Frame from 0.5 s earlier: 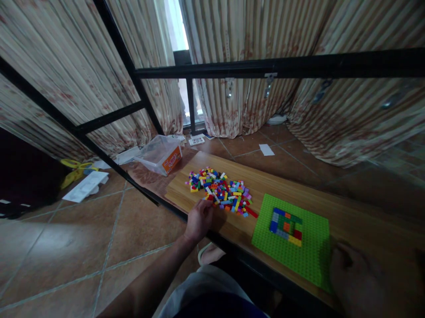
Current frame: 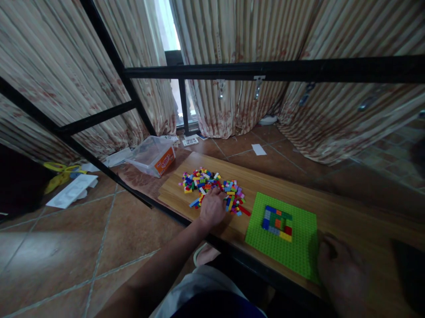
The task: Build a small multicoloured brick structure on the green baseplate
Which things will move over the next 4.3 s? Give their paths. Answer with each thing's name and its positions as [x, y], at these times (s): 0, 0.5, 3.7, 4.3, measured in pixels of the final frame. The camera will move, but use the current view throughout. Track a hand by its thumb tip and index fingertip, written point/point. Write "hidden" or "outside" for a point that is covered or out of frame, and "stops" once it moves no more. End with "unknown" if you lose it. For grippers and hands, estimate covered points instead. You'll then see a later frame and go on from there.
left hand: [224, 201]/[229, 200] [192, 190]/[195, 186] [223, 214]/[221, 222] [258, 282]/[253, 278]
right hand: [325, 245]/[325, 237] [324, 245]/[323, 237] [326, 246]/[325, 239] [258, 269]/[252, 273]

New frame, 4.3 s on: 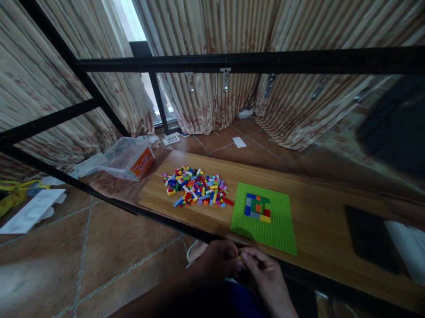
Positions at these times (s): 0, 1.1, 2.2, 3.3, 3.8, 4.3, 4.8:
small yellow brick: [239, 256] [238, 241] [219, 223] [266, 226] [275, 222] [268, 205] [263, 202]
small green brick: hidden [255, 248] [225, 211] stops
left hand: [243, 266]/[239, 263] [240, 246]/[239, 242] [223, 227]/[220, 226] [210, 208]/[212, 209] stops
right hand: [241, 255]/[237, 259] [258, 250]/[255, 241] [222, 222]/[220, 223] [268, 229]/[269, 225] [276, 224]/[275, 221] [271, 205]/[270, 204] [265, 202]/[264, 202]

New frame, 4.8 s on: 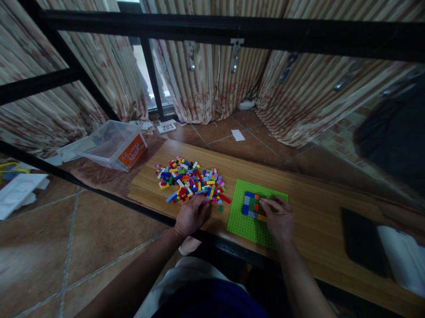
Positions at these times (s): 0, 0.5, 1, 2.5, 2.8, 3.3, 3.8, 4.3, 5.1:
left hand: [207, 205]/[209, 204] [207, 205]/[209, 205] [207, 205]/[208, 205] [208, 208]/[210, 207] [207, 208]/[210, 206] [207, 213]/[208, 213] stops
right hand: [263, 201]/[262, 201] [264, 201]/[261, 201] [264, 202]/[260, 203] [267, 202]/[266, 201] [228, 200]/[226, 199] [216, 180]/[214, 177] [218, 180]/[213, 173] [219, 187]/[211, 180] [219, 185]/[218, 182]

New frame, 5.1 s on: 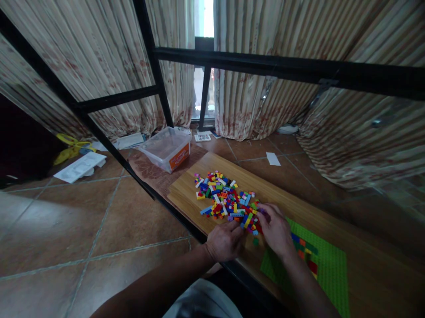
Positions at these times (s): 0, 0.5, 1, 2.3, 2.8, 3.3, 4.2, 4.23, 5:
small blue brick: hidden hidden hidden hidden [294, 240] [311, 253] stops
right hand: [259, 212]/[256, 207] [255, 205]/[255, 198] [235, 196]/[234, 190] [218, 189]/[214, 188] [296, 245]/[297, 243] [312, 257]/[310, 255] [310, 259]/[312, 259] [310, 259]/[311, 259] [311, 260]/[313, 250]

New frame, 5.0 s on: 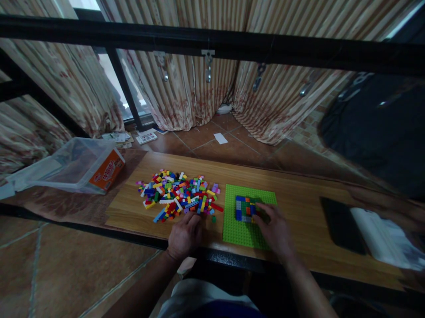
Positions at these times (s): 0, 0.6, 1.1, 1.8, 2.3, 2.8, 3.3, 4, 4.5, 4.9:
small yellow brick: hidden hidden hidden hidden hidden hidden hidden hidden [252, 196] [239, 182]
right hand: [255, 213]/[255, 205] [253, 213]/[248, 208] [256, 210]/[255, 203] [252, 204]/[258, 201] [253, 206]/[259, 201] [251, 209]/[259, 201] [260, 205]/[260, 200] [261, 223]/[252, 208] [264, 218]/[257, 205] [260, 217]/[255, 209]

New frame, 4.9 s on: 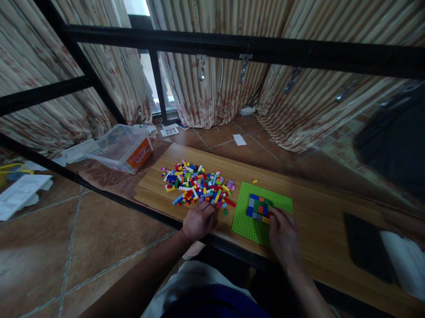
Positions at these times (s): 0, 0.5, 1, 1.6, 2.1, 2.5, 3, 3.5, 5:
small yellow brick: [255, 181] [264, 185] [273, 190] [270, 203] [266, 205] [266, 211] [265, 214] [265, 215] [266, 203]
right hand: [273, 217]/[268, 210] [255, 175]/[253, 175] [272, 191]/[273, 190] [270, 204]/[269, 204] [268, 205]/[265, 206] [268, 212]/[265, 211] [267, 215]/[264, 216] [268, 215]/[264, 215] [269, 204]/[267, 205]

